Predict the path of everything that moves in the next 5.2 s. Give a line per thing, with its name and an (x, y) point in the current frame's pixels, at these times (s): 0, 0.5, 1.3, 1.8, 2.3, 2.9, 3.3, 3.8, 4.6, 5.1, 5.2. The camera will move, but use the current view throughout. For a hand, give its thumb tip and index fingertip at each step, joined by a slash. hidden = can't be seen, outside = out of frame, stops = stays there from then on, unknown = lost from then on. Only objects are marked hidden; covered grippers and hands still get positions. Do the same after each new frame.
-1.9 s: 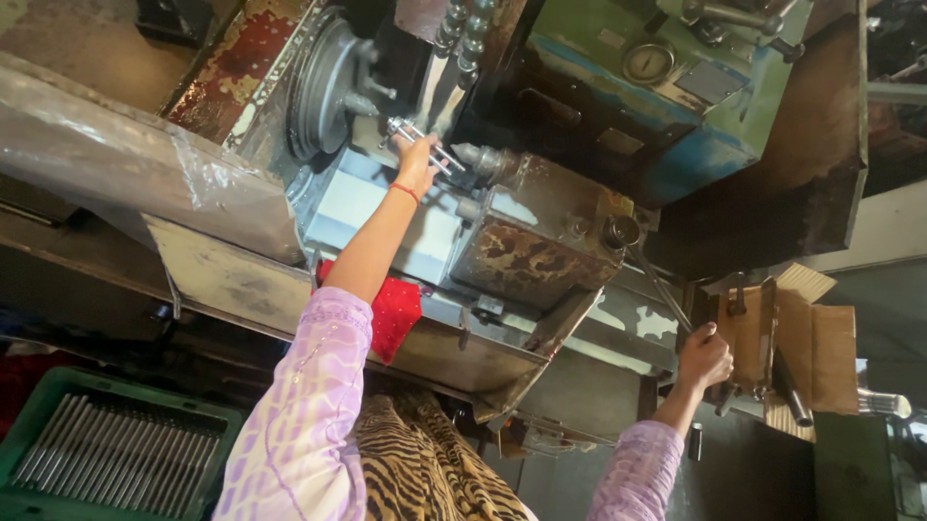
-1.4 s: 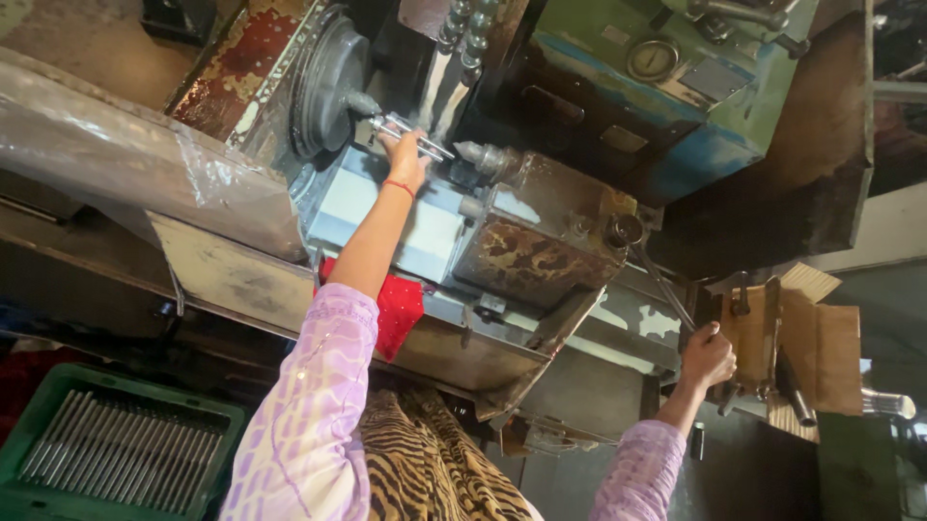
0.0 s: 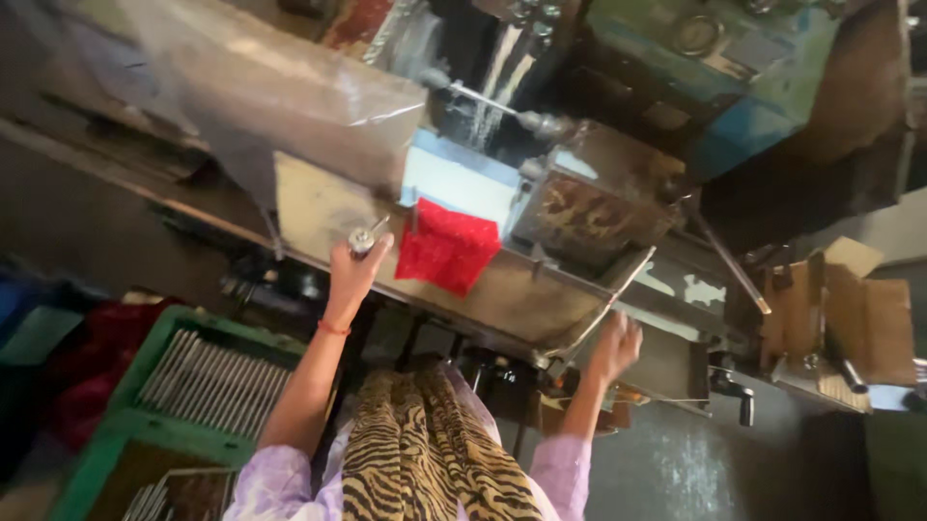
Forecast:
steel rod: (359, 246) (316, 325) (305, 364) (251, 348) (264, 357) (276, 369) (254, 392) (268, 383) hidden hidden hidden
steel rod: hidden hidden hidden hidden hidden hidden hidden hidden (216, 431) (297, 391) (341, 380)
ring-shaped metal lathe dog: (362, 239) (291, 316) (268, 379) (199, 368) (265, 349) (275, 363) (251, 389) (321, 333) (426, 372) (356, 381) (343, 375)
small metal gauge block: hidden (496, 257) (339, 351) (473, 285) (574, 213) hidden hidden hidden hidden hidden hidden
small metal hex key: hidden hidden hidden hidden hidden (320, 356) (300, 375) (370, 340) (453, 380) (388, 380) (377, 374)
left hand: (389, 236)/(377, 254) (283, 298)/(278, 277) (245, 351)/(244, 343) (196, 351)/(205, 359) (287, 342)/(280, 353) (294, 346)/(297, 372) (269, 355)/(273, 384) (242, 363)/(260, 363) (215, 425)/(215, 441) (305, 386)/(306, 380) (342, 381)/(343, 372)
right hand: (622, 311)/(618, 312) (494, 252)/(492, 260) (330, 350)/(341, 350) (479, 274)/(473, 267) (565, 202)/(587, 210) (331, 347)/(326, 360) (312, 367)/(293, 351) (358, 341)/(355, 335) (449, 382)/(453, 374) (384, 383)/(385, 374) (375, 378)/(373, 371)

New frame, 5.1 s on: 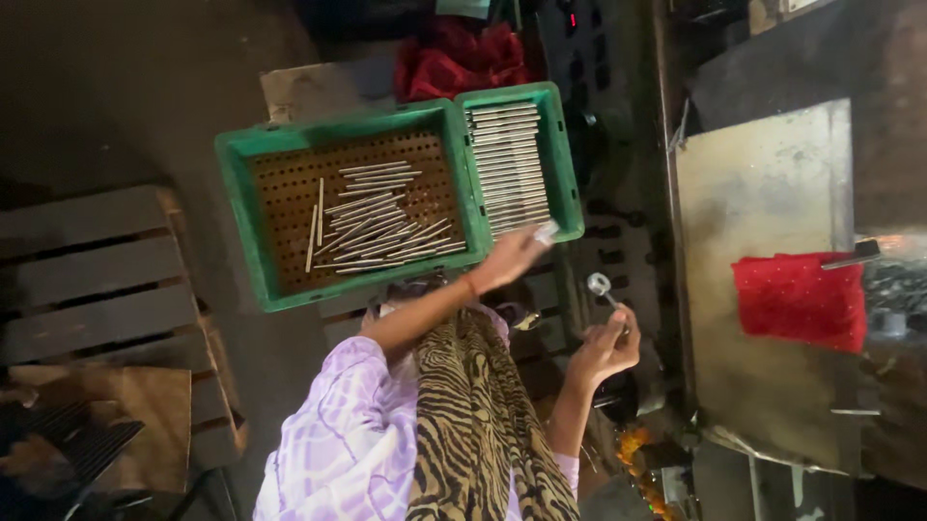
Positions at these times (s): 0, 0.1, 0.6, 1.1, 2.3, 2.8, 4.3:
steel rod: (539, 234) (570, 265) (583, 275) (555, 280) (602, 330) (569, 324) (722, 289)
ring-shaped metal lathe dog: (598, 284) (604, 272) (593, 274) (602, 269) (629, 336) (610, 323) (810, 298)
small metal hex key: (620, 311) (626, 301) (613, 300) (613, 304) (627, 383) (607, 369) hidden
left hand: (552, 240)/(547, 235) (575, 268)/(571, 261) (604, 295)/(609, 275) (624, 294)/(616, 283) (642, 362)/(636, 350) (628, 346)/(620, 336) (808, 313)/(796, 308)
right hand: (622, 311)/(616, 304) (630, 303)/(620, 294) (623, 307)/(613, 298) (631, 314)/(606, 320) (617, 397)/(617, 406) (595, 384)/(597, 386) (684, 377)/(687, 374)

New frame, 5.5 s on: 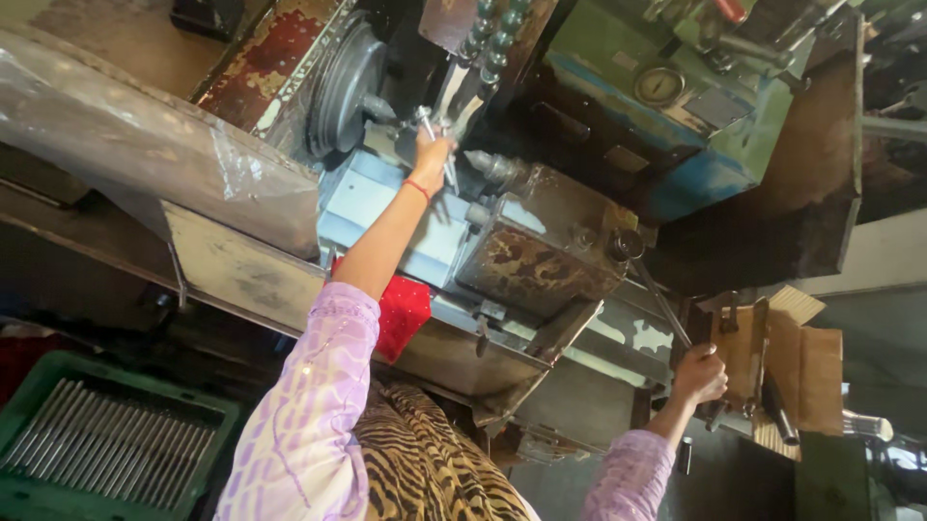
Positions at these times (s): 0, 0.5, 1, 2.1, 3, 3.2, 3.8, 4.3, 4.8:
steel rod: (439, 145) (426, 145) (414, 138) (247, 331) (234, 391) (218, 402) (259, 396) (281, 386) (176, 388)
steel rod: (440, 155) (436, 144) (434, 138) (432, 131) hidden hidden hidden hidden hidden
ring-shaped metal lathe dog: (423, 116) (407, 126) (401, 119) (397, 111) hidden hidden hidden hidden hidden
ring-shaped metal lathe dog: (422, 129) (395, 127) (386, 127) (239, 339) (154, 435) (129, 456) (177, 456) (211, 427) (76, 414)
small metal gauge block: hidden hidden hidden (515, 298) (213, 427) (232, 428) (228, 439) (259, 424) (497, 307)
long steel tailstock lever: (663, 307) (664, 305) (664, 308) (668, 328) stops
left hand: (459, 130)/(446, 112) (439, 129)/(409, 111) (434, 118)/(402, 104) (257, 334)/(237, 343) (128, 418)/(131, 399) (102, 426)/(102, 426) (154, 425)/(146, 451) (204, 391)/(186, 418) (98, 397)/(108, 410)
right hand: (716, 335)/(705, 353) (718, 336)/(702, 352) (700, 350)/(699, 357) (499, 293)/(519, 300) (201, 430)/(210, 426) (221, 435)/(234, 426) (219, 442)/(236, 434) (267, 416)/(271, 418) (487, 301)/(500, 300)

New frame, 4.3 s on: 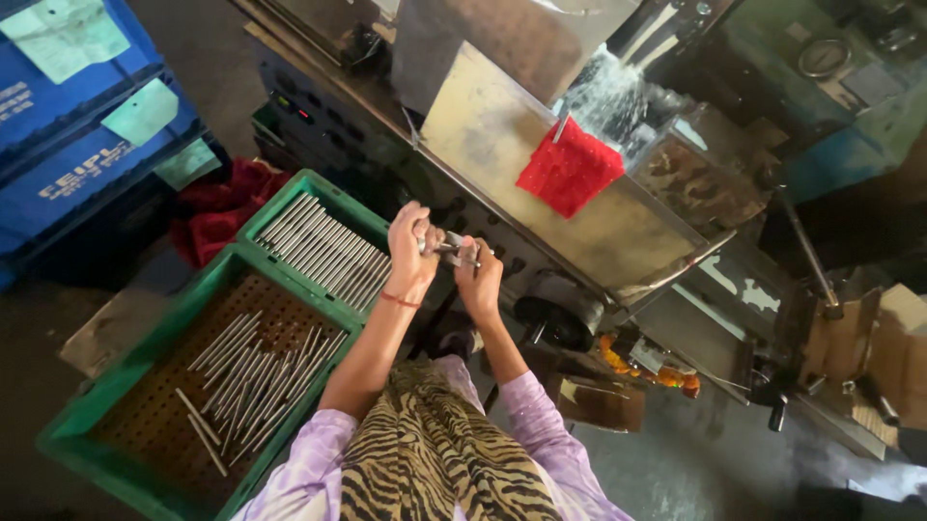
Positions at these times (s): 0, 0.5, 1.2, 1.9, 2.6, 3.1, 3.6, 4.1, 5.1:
steel rod: (450, 249) (374, 229) (392, 235) (386, 265) (397, 283) (308, 233) stops
steel rod: hidden hidden hidden hidden hidden hidden (192, 412) (398, 275) (450, 297)
ring-shaped metal lathe dog: (423, 242) (341, 203) (394, 230) (383, 261) (432, 208) (486, 256) (506, 297) (471, 286) (457, 294)
small metal gauge block: (456, 249) (654, 208) hidden hidden hidden hidden hidden hidden hidden
small metal hex key: hidden hidden hidden (422, 245) (467, 234) (511, 273) (527, 318) (497, 310) (488, 305)
left hand: (426, 212)/(410, 228) (357, 195)/(359, 208) (423, 219)/(408, 240) (398, 241)/(383, 267) (403, 241)/(399, 253) (235, 303)/(229, 302) (223, 385)/(217, 402) (389, 265)/(382, 244) (473, 309)/(470, 291)
right hand: (467, 241)/(463, 250) (648, 200)/(657, 203) (530, 219)/(526, 222) (427, 243)/(415, 252) (459, 226)/(457, 221) (511, 274)/(510, 268) (525, 315)/(524, 310) (492, 308)/(492, 300) (504, 307)/(482, 324)

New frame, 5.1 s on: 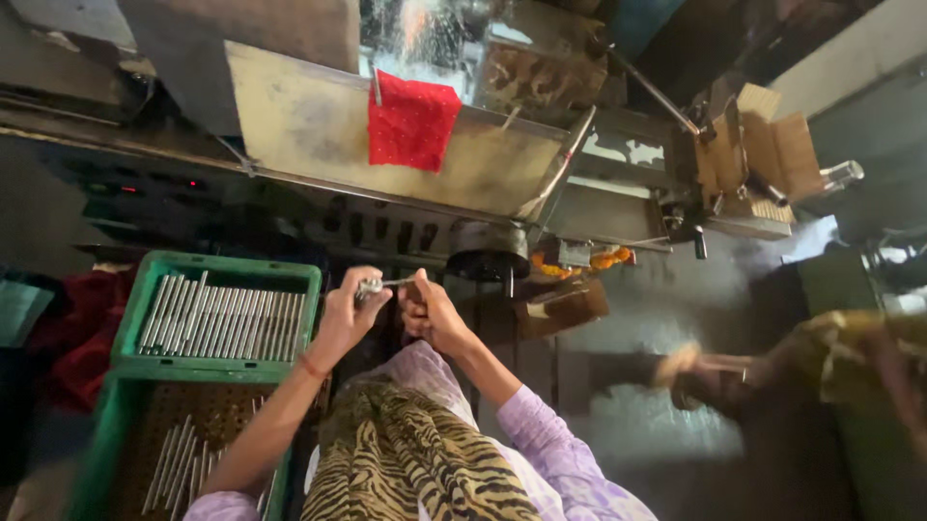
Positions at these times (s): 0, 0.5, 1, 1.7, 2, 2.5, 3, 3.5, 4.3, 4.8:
steel rod: hidden hidden hidden hidden hidden (406, 20) (430, 9) (414, 34) (393, 21) (394, 18)
steel rod: (362, 294) (389, 269) (436, 199) (421, 53) (418, 55) (416, 42) (436, 3) (424, 30) (409, 17) (411, 14)
ring-shaped metal lathe dog: hidden hidden hidden hidden hidden (379, 5) outside (386, 19) (366, 12) (366, 10)
ring-shaped metal lathe dog: (369, 287) (394, 262) (441, 193) (400, 22) (398, 25) (395, 20) outside (396, 16) (377, 4) (379, 2)
small metal hex key: (406, 281) (432, 275) (473, 214) hidden hidden hidden hidden hidden hidden hidden
long steel tailstock lever: (655, 91) (655, 91) (655, 91) (648, 104) (645, 107) (643, 109) (646, 101) (644, 98) (642, 96) (652, 92)
left hand: (389, 292)/(378, 278) (419, 270)/(409, 260) (461, 198)/(454, 188) (418, 4)/(404, 8) (412, 7)/(399, 7) (408, 2)/outside outside (421, 9)/(398, 4) outside outside
right hand: (422, 274)/(409, 300) (432, 277)/(436, 269) (468, 212)/(470, 203) (674, 105)/(683, 126) (682, 113)/(683, 144) (681, 125)/(679, 151) (690, 116)/(687, 136) (690, 118)/(686, 138) (681, 132)/(679, 152) (665, 162)/(687, 150)

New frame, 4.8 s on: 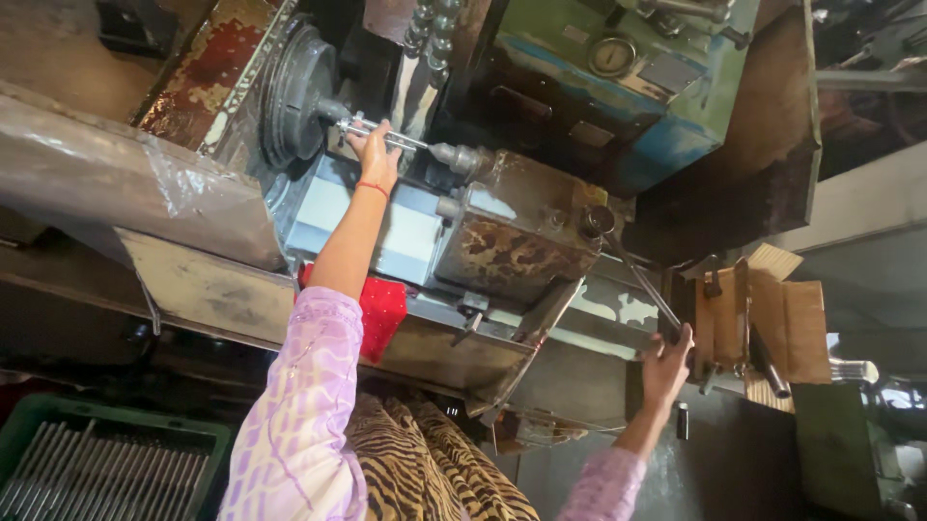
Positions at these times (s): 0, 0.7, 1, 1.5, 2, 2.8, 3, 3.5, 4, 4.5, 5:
steel rod: (375, 137) (285, 303) (231, 377) (215, 416) (203, 459) (189, 496) (182, 514) (201, 500) (216, 507) (133, 454) (141, 463)
ring-shaped metal lathe dog: (343, 127) (271, 271) (231, 371) (171, 422) (154, 471) (123, 513) outside (150, 509) outside (60, 489) (139, 456)
small metal gauge block: hidden hidden (508, 292) (256, 413) (211, 461) (232, 479) (232, 481) (233, 490) (262, 476) (405, 377) hidden
left hand: (388, 113)/(354, 106) (295, 271)/(293, 290) (249, 359)/(247, 373) (147, 400)/(144, 376) (128, 448)/(127, 449) (80, 496)/(102, 471) outside/(119, 492) (135, 481)/(142, 468) (120, 512)/(153, 484) (54, 460)/(63, 471) (166, 451)/(150, 451)
right hand: (658, 339)/(685, 328) (576, 411)/(567, 415) (487, 286)/(508, 294) (260, 403)/(255, 409) (203, 469)/(209, 461) (227, 484)/(241, 477) (228, 478)/(242, 482) (240, 478)/(247, 488) (265, 470)/(276, 480) (407, 372)/(389, 369) (407, 312)/(400, 306)

